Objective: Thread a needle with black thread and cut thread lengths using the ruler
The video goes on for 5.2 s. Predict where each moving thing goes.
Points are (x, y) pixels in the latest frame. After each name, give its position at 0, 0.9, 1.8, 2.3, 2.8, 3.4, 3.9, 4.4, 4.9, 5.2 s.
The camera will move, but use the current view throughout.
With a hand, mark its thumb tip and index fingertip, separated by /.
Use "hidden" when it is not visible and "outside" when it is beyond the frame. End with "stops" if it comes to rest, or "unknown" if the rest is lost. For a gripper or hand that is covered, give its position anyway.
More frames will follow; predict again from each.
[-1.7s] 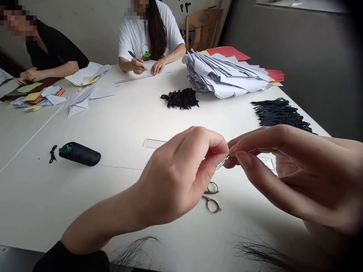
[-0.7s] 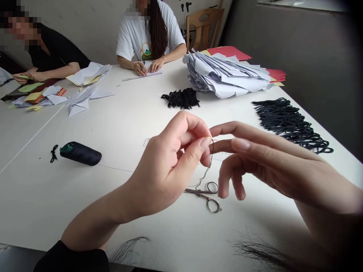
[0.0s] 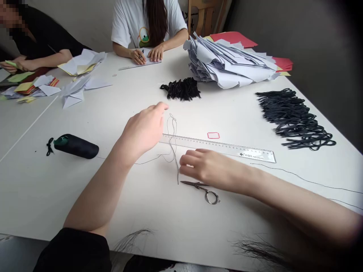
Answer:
length of black thread: (173, 147) (206, 132) (244, 103) (254, 103) (244, 127) (225, 139) (209, 116) (206, 119) (217, 124) (213, 128)
left hand: (162, 117)/(169, 113) (216, 130)/(211, 131) (205, 134)/(199, 139) (164, 156)/(160, 159) (123, 155)/(122, 148) (235, 134)/(221, 135) (187, 155)/(181, 156) (183, 156)/(179, 158) (184, 153)/(181, 156) (183, 153)/(181, 155)
right hand: (189, 169)/(188, 175) (210, 119)/(210, 128) (328, 42)/(326, 57) unknown

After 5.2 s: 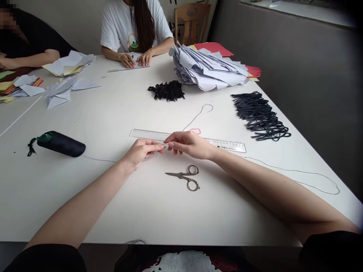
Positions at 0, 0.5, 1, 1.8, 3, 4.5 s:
small metal scissors: (184, 176) (184, 176) (184, 176) (184, 176) (184, 176) (188, 158)
length of black thread: (191, 122) (172, 140) (179, 127) (187, 133) (183, 135) (191, 122)
left hand: (165, 145)/(165, 148) (168, 150)/(163, 154) (162, 143)/(160, 145) (188, 141)/(185, 140) (182, 145)/(179, 149) (182, 145)/(180, 150)
right hand: (168, 143)/(166, 145) (176, 137)/(176, 140) (193, 118)/(194, 121) (187, 135)/(186, 141) (186, 130)/(182, 130) (185, 167)/(204, 165)

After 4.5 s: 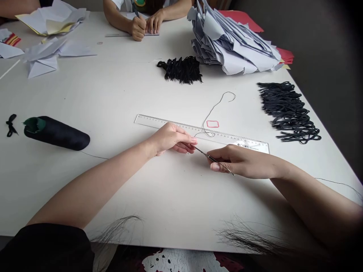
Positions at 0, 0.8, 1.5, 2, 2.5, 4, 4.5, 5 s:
black thread spool with green core: (57, 134) (57, 134) (57, 134) (57, 134) (53, 136) (51, 119) outside hidden
length of black thread: (211, 112) (210, 112) (207, 121) stops
black spool thread strand: hidden hidden (137, 150) (132, 159) (132, 159) hidden hidden (201, 191)
left hand: (203, 140)/(198, 145) (202, 143)/(197, 147) (140, 104)/(145, 95) (74, 117)/outside (76, 142)/(54, 126) (36, 99)/(51, 104) outside outside/(72, 90)
right hand: (207, 169)/(227, 167) (210, 176)/(228, 170) (217, 169)/(220, 167) unknown

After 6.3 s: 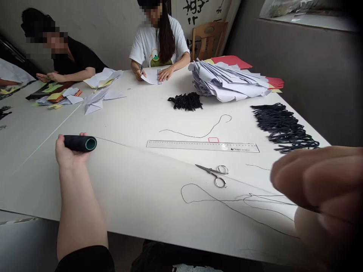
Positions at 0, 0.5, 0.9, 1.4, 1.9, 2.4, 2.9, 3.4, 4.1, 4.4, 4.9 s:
black thread spool with green core: (79, 144) (90, 143) stops
length of black thread: (202, 137) (202, 137) (202, 137) (202, 137) (202, 137) (202, 137) (202, 137) (201, 136) (208, 130) (199, 142) (202, 141)
black spool thread strand: hidden (197, 188) (204, 188) (209, 188) (207, 190) (204, 193) (204, 190) (203, 186) (204, 187) (203, 187) (203, 180)
left hand: (65, 133)/(71, 136) (96, 132)/(81, 135) (103, 141)/(77, 134) (192, 150)/(190, 150) (126, 127)/(123, 128) (160, 135)/(159, 124) (208, 149)/(201, 153) (202, 145)/(195, 150) (195, 123)/(193, 128) (196, 128)/(194, 135) (196, 129)/(193, 137)

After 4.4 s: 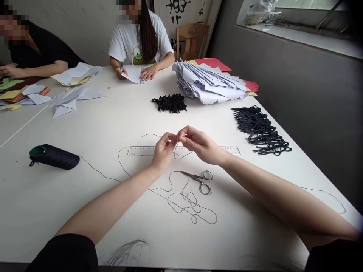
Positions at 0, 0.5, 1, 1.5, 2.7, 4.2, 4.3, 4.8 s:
length of black thread: (179, 155) (184, 151) (181, 149) (180, 148) (180, 148) (181, 148) (182, 148) (187, 132)
black spool thread strand: (186, 202) (186, 198) (186, 195) (186, 195) (186, 195) (186, 195) (185, 195) (185, 198)
left hand: (179, 135)/(177, 142) (179, 135)/(176, 143) (179, 140)/(179, 144) (179, 142)/(178, 149) (180, 141)/(180, 146) stops
right hand: (180, 139)/(182, 142) (185, 135)/(185, 139) (184, 135)/(180, 139) (182, 139)/(178, 143) (182, 139)/(179, 143) (182, 138)/(184, 143) (185, 135)/(187, 141) (203, 114)/(211, 121)

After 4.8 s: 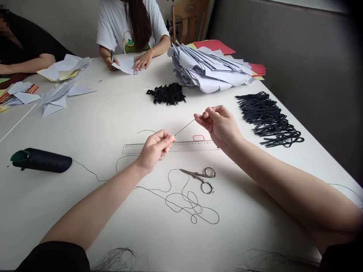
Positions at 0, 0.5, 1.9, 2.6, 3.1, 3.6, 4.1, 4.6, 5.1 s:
length of black thread: (184, 127) (194, 119) (202, 131) (179, 138) (205, 123) (205, 123) (182, 135) stops
left hand: (177, 136)/(171, 142) (172, 144)/(169, 147) (175, 149)/(172, 153) (176, 160)/(177, 153) (182, 146)/(179, 143) (182, 146)/(180, 148) (182, 148)/(179, 152) stops
right hand: (203, 104)/(212, 112) (236, 88)/(239, 90) (172, 149)/(170, 149) (184, 131)/(184, 133) (180, 142)/(180, 146) (182, 139)/(182, 143) (185, 130)/(187, 132) stops

